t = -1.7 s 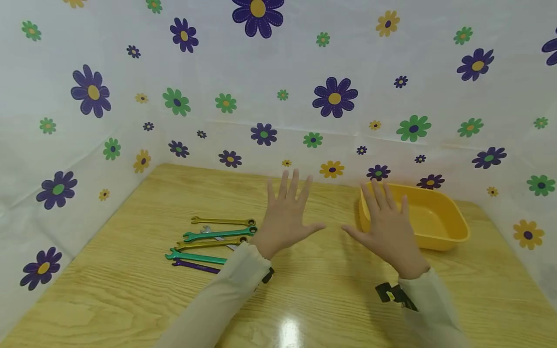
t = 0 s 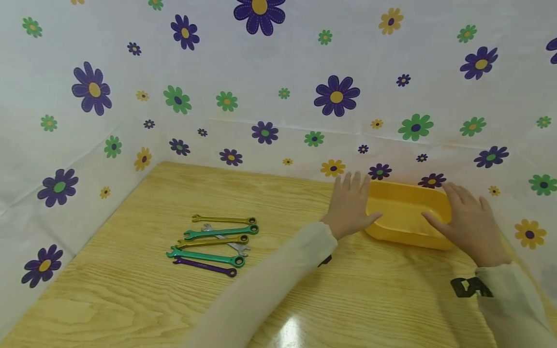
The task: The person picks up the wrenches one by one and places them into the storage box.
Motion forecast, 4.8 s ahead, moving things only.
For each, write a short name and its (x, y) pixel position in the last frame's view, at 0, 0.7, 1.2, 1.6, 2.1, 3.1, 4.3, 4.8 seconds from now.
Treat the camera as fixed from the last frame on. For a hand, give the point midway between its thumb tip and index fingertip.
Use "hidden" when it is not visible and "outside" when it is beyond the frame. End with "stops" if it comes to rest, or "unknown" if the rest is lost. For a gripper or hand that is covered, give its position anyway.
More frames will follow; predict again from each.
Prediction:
yellow plastic storage box: (411, 215) (411, 215) (411, 215) (411, 215) (413, 213) (412, 213) (392, 209) (371, 208)
left hand: (360, 194) (359, 194) (358, 194) (359, 195) (355, 198) (352, 210) (329, 207) (308, 207)
right hand: (415, 199) (428, 201) (435, 203) (439, 204) (440, 212) (443, 221) (429, 217) (410, 216)

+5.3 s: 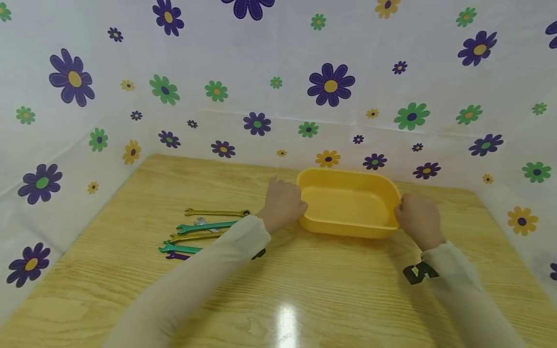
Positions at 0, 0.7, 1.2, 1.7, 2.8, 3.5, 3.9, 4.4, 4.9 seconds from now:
yellow plastic storage box: (349, 203) (335, 209) (332, 211) stops
left hand: (285, 205) (273, 210) (271, 212) (271, 207) stops
right hand: (389, 209) (376, 214) (372, 215) (372, 211) (369, 205) (368, 202) (365, 200) stops

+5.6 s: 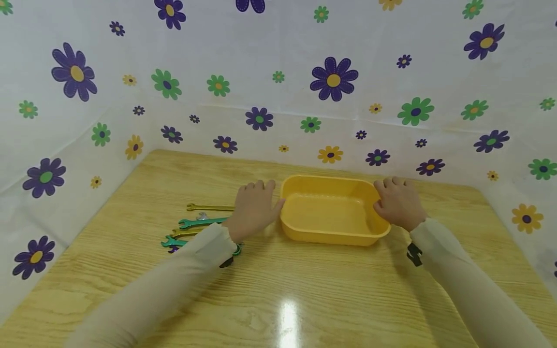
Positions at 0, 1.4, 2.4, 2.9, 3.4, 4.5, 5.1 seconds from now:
left hand: (270, 193) (220, 198) (212, 203) (215, 201) (217, 199) (225, 203) (224, 206)

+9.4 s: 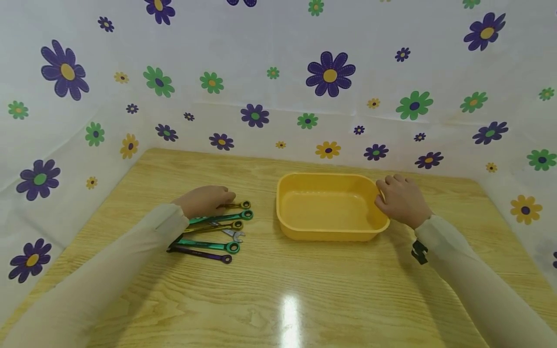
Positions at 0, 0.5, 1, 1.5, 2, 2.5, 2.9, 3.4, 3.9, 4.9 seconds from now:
small gold ratchet wrench: (218, 205) (219, 204) (218, 204) (219, 205) (218, 203) (219, 200) (221, 195) (230, 186) (240, 174) (283, 167)
left hand: (221, 205) (221, 205) (219, 205) (220, 207) (220, 205) (222, 202) (224, 197) (229, 188) (239, 176) (277, 170)

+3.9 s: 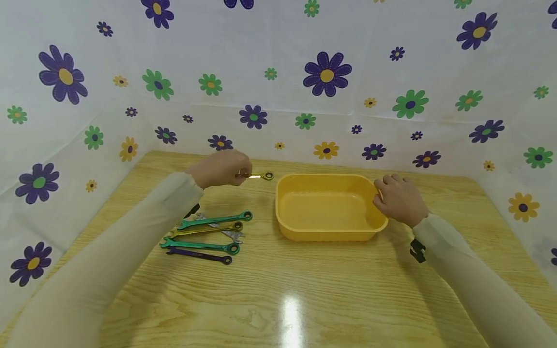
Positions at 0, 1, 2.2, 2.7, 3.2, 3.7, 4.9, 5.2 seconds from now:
small gold ratchet wrench: (240, 176) (283, 167) (327, 172) (338, 177) (336, 182) (338, 189) (332, 198) (332, 198)
left hand: (239, 179) (277, 171) (317, 174) (323, 176) (323, 180) (325, 187) (327, 194) (327, 193)

